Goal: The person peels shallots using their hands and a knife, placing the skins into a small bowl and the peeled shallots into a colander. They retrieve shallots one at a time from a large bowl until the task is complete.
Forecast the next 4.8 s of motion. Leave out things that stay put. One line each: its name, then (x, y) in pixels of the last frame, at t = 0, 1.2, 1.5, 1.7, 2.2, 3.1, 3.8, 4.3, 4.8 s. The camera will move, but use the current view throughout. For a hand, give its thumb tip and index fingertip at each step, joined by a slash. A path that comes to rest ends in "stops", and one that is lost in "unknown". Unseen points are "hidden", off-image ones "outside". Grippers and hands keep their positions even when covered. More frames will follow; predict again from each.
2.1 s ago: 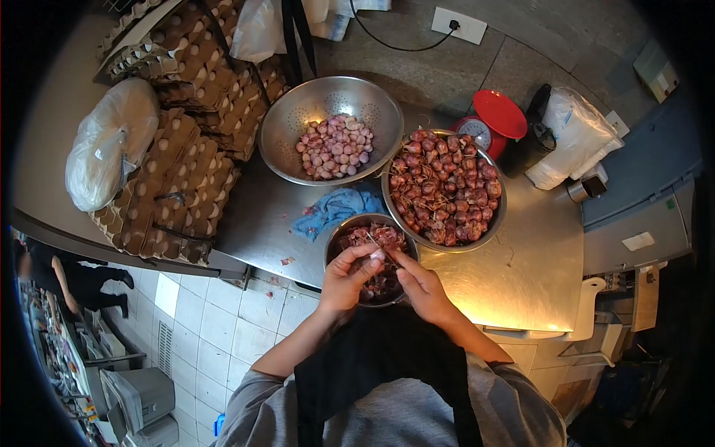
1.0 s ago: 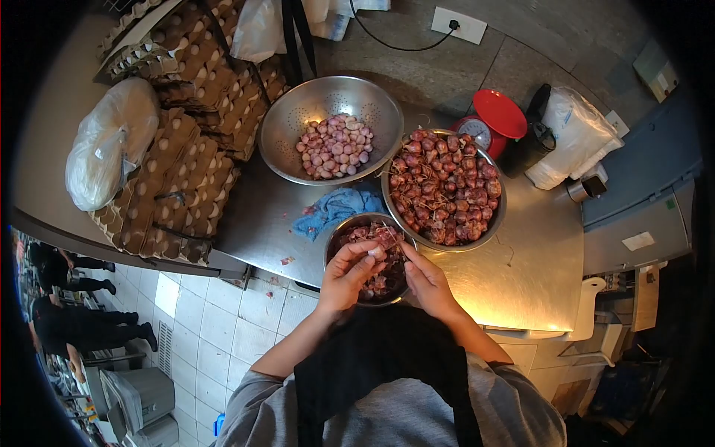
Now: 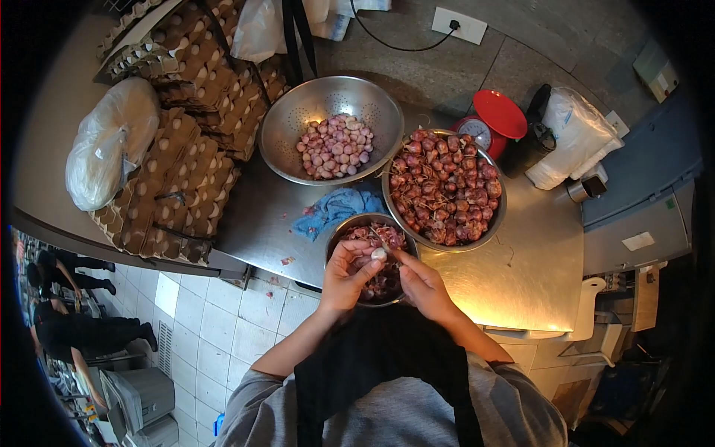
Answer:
small paring knife: (385, 245) (406, 241) (419, 237) (424, 237) (419, 244) (396, 261) (384, 250) (381, 258) (384, 242)
small shallot: (379, 255) (361, 240) hidden hidden hidden hidden hidden hidden hidden
small shallot: hidden hidden hidden hidden (382, 242) (391, 274) (376, 257) (374, 263) (386, 258)
left hand: (377, 262)/(369, 246) (357, 232)/(356, 216) (382, 199)/(383, 188) (389, 254)/(392, 246) (383, 251)/(383, 237) (392, 283)/(388, 268) (369, 253)/(368, 237) (376, 267)/(372, 254) (382, 264)/(375, 246)
right hand: (402, 271)/(392, 255) (415, 265)/(405, 245) (428, 263)/(420, 244) (433, 263)/(426, 244) (425, 266)/(416, 248) (399, 272)/(393, 254) (402, 281)/(393, 256) (395, 282)/(391, 254) (398, 266)/(395, 256)

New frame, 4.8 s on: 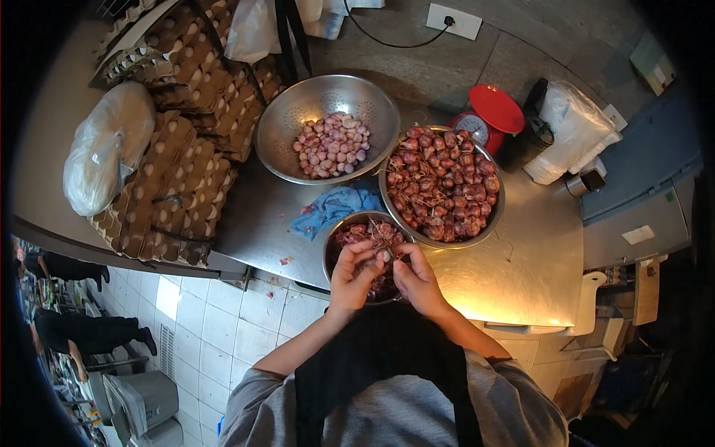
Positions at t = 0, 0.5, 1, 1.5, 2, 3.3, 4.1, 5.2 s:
small paring knife: (382, 240) (389, 240) (393, 248) (383, 249) (380, 253) (403, 238) (375, 256) (377, 249)
left hand: (380, 262)/(373, 244) (382, 263)/(375, 241) (375, 260)/(374, 250) (380, 263)/(366, 244) (381, 265)/(365, 245) (369, 255)/(373, 242) (378, 267)/(354, 234) (377, 262)/(370, 253)
right hand: (396, 264)/(393, 254) (401, 262)/(398, 254) (406, 271)/(396, 248) (398, 275)/(388, 251) (398, 276)/(394, 252) (414, 257)/(405, 240) (396, 277)/(389, 256) (397, 276)/(391, 251)

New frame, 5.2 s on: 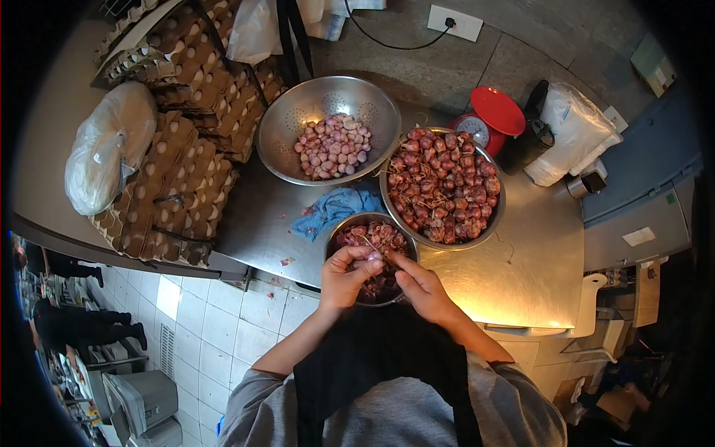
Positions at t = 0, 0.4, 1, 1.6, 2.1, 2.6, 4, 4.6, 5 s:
small paring knife: (378, 250) (378, 250) (387, 246) (387, 248) (394, 245) (389, 265) (377, 262) (384, 254) (377, 254)
small shallot: hidden hidden hidden hidden hidden hidden (371, 268) (384, 276) (379, 269)
left hand: (377, 263)/(371, 254) (375, 263)/(370, 255) (374, 260)/(373, 248) (376, 261)/(376, 253) (372, 252)/(363, 230) (423, 171)/(427, 162) (371, 266)/(368, 261) (383, 282)/(380, 269) (377, 268)/(374, 255)
right hand: (398, 277)/(391, 252) (397, 275)/(390, 253) (403, 275)/(396, 250) (402, 273)/(393, 256) (407, 266)/(399, 245) (402, 281)/(393, 261) (394, 284)/(389, 258) (399, 273)/(398, 270) (392, 272)/(391, 268)

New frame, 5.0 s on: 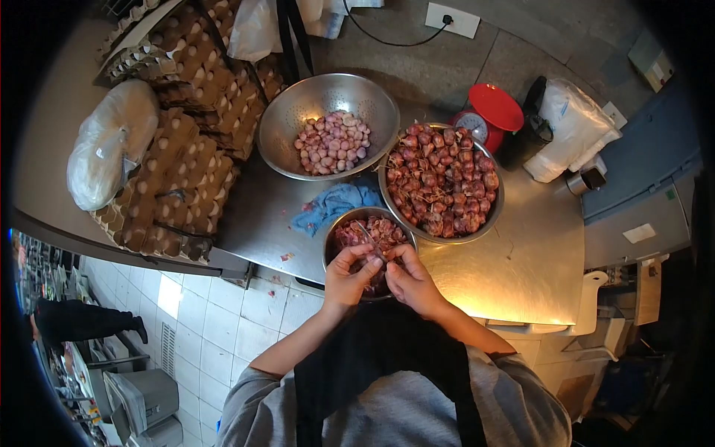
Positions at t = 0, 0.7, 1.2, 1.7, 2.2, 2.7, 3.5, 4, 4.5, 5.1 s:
small paring knife: (375, 246) (378, 264) (372, 254) (378, 238) (394, 240) (382, 249) (374, 250) (388, 243) (376, 245) (394, 235)
left hand: (376, 261)/(372, 248) (367, 259)/(363, 248) (378, 269)/(369, 258) (375, 262)/(373, 243) (368, 256)/(370, 243) (372, 257)/(364, 245) (377, 261)/(353, 236) (375, 258)/(358, 236) stops
right hand: (390, 264)/(389, 260) (395, 283)/(388, 258) (390, 275)/(388, 252) (395, 261)/(388, 252) (401, 260)/(396, 235) (397, 274)/(388, 249) (393, 272)/(390, 247) (398, 265)/(391, 249) (392, 270)/(387, 249) (404, 258)/(394, 243)

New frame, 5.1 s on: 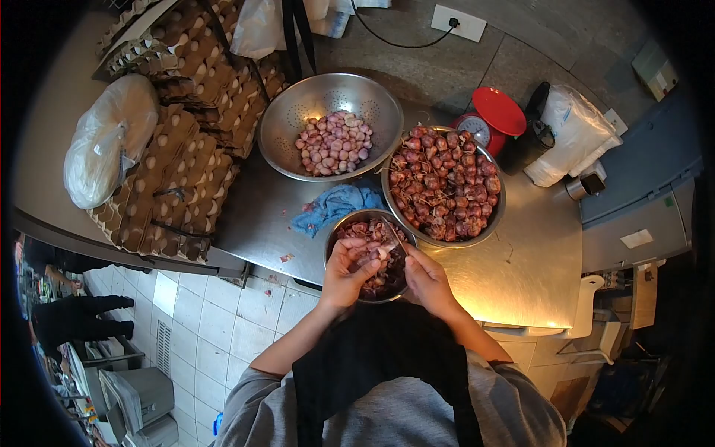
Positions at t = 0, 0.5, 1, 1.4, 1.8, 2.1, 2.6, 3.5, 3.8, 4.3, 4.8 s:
small paring knife: (398, 239) (402, 239) (382, 247) (379, 248) (392, 239) (389, 240) (379, 248) (390, 248) (392, 241) (402, 252) (434, 263)
left hand: (376, 261)/(365, 242) (376, 257)/(374, 240) (373, 254)/(371, 242) (374, 256)/(369, 243) (374, 254)/(375, 239) (373, 253)/(373, 238) (373, 254)/(371, 241) (377, 260)/(363, 230) (376, 261)/(346, 216) (401, 139)/(404, 123) (448, 170)/(449, 166)
right hand: (407, 262)/(397, 246) (408, 258)/(400, 244) (398, 271)/(390, 249) (395, 270)/(390, 250) (403, 259)/(397, 243) (401, 258)/(397, 241) (393, 270)/(389, 243) (398, 266)/(393, 246) (403, 262)/(398, 242) (415, 272)/(407, 258) (442, 277)/(433, 262)

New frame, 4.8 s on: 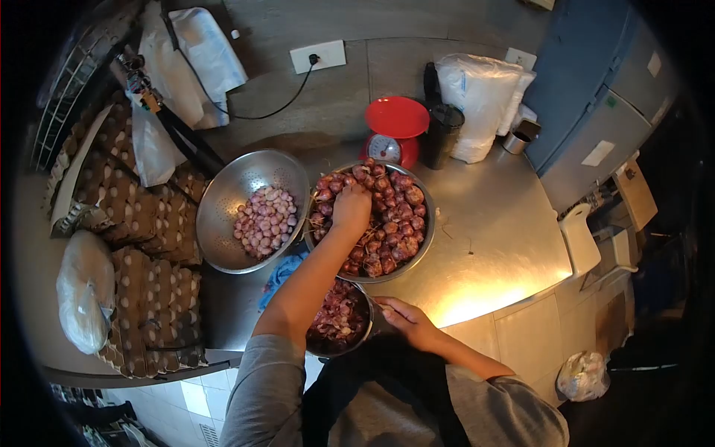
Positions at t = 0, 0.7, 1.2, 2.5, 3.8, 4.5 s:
small paring knife: (374, 303) (376, 290) (339, 330) (312, 311) (332, 310) (327, 320)
small shallot: hidden (338, 248) (321, 333) (317, 331) (313, 328) (323, 328)
left hand: (363, 205)/(363, 200) (336, 251)/(339, 236) (320, 332)/(316, 319) (320, 337)/(309, 321) (309, 327)/(311, 315) (325, 336)/(316, 322)
right hand: (385, 313)/(376, 301) (391, 309)/(384, 281) (363, 340)/(343, 320) (326, 329)/(323, 324) (345, 330)/(337, 308) (334, 333)/(331, 315)

